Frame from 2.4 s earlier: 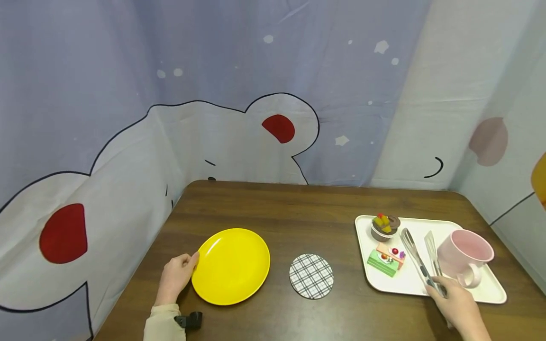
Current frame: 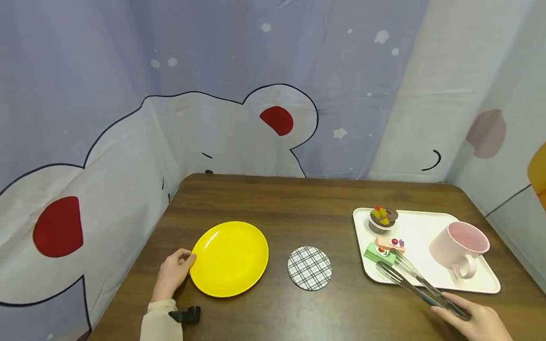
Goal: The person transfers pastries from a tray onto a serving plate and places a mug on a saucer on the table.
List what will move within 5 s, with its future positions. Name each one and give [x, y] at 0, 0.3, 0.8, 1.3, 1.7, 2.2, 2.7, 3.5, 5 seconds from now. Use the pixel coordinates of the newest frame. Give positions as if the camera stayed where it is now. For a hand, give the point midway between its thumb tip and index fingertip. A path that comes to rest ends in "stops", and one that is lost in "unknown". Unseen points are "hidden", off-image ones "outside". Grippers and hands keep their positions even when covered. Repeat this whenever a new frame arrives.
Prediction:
metal tongs: [421, 284] [418, 281] [418, 274] [397, 265] [358, 254] [306, 261] [275, 270] [267, 279] [319, 271]
green cake slice: [380, 255] [376, 253] [379, 242] [359, 228] [323, 223] [268, 239] [237, 256] [234, 271] [234, 271]
right hand: [433, 299] [430, 294] [434, 290] [405, 280] [368, 268] [320, 270] [288, 279] [284, 289] [329, 279]

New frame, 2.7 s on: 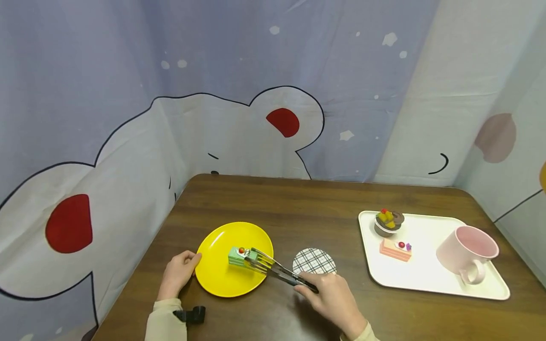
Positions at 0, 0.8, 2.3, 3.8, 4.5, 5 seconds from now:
metal tongs: [280, 271] [272, 280] [324, 273] [427, 276] [436, 275] [432, 276]
green cake slice: [242, 257] [238, 271] stops
right hand: [293, 281] [289, 290] [335, 282] [433, 288] [444, 287] [442, 287]

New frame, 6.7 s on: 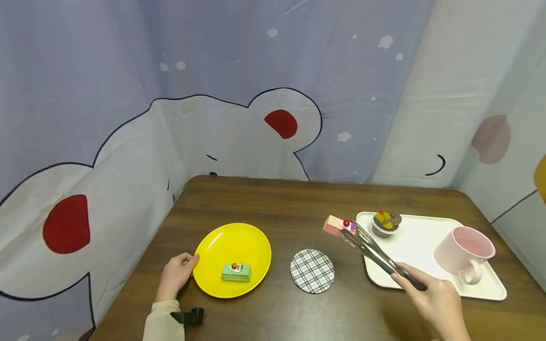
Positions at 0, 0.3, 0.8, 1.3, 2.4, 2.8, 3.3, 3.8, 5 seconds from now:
metal tongs: [381, 258] [354, 246] [308, 249] [289, 257] [281, 260] [292, 254] [317, 241] [349, 239] [408, 252]
pink cake slice: [340, 227] [314, 222] [269, 229] [254, 243] [248, 256] stops
right hand: [390, 269] [364, 257] [321, 255] [300, 263] [295, 267] [304, 260] [326, 255] [357, 249] [412, 262]

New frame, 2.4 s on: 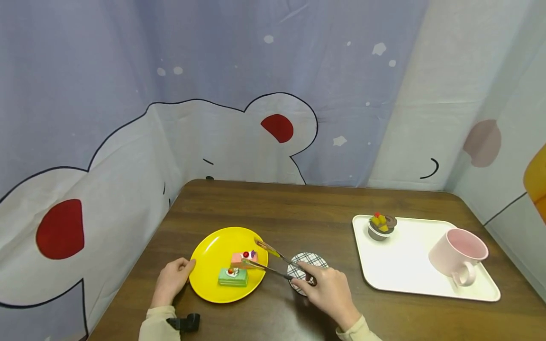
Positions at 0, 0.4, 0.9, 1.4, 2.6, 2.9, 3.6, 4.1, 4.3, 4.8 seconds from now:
metal tongs: [278, 264] [289, 257] [314, 244] [345, 242] [403, 254] [403, 257] [395, 258] [393, 257] [393, 256] [392, 251]
right hand: [292, 270] [301, 264] [323, 258] [353, 252] [407, 264] [409, 267] [400, 266] [392, 266] stops

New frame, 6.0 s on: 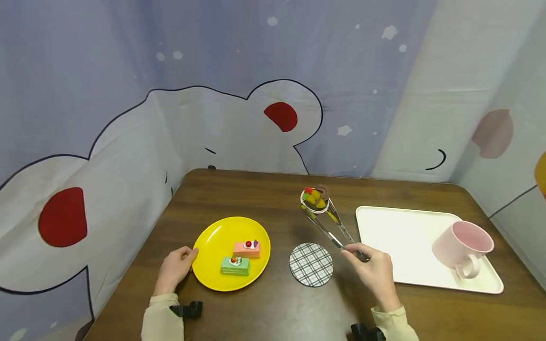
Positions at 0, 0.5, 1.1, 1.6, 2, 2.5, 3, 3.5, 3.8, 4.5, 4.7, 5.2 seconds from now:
metal tongs: [336, 231] [307, 230] [282, 238] [279, 241] [272, 248] [274, 250] [273, 248] [277, 245] [287, 244] [322, 234] [327, 234] [353, 228]
chocolate fruit cupcake: [314, 201] [282, 208] [256, 222] [252, 224] [244, 231] stops
right hand: [340, 249] [315, 248] [291, 251] [287, 254] [281, 260] [283, 254] [282, 252] [290, 250] [301, 249] [331, 243] [336, 245] [358, 240]

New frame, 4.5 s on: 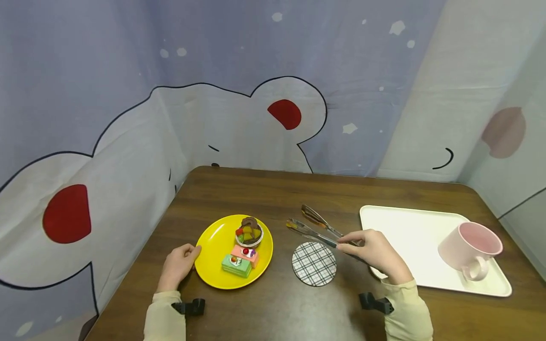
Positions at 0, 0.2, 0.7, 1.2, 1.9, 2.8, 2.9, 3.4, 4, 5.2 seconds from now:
metal tongs: [326, 233] [330, 233] [357, 228] [382, 234] [402, 242] [404, 250] [405, 251] [404, 255] stops
right hand: [334, 242] [339, 245] [362, 240] [384, 245] [401, 252] [407, 262] [408, 263] [407, 267] [409, 260] [512, 249]

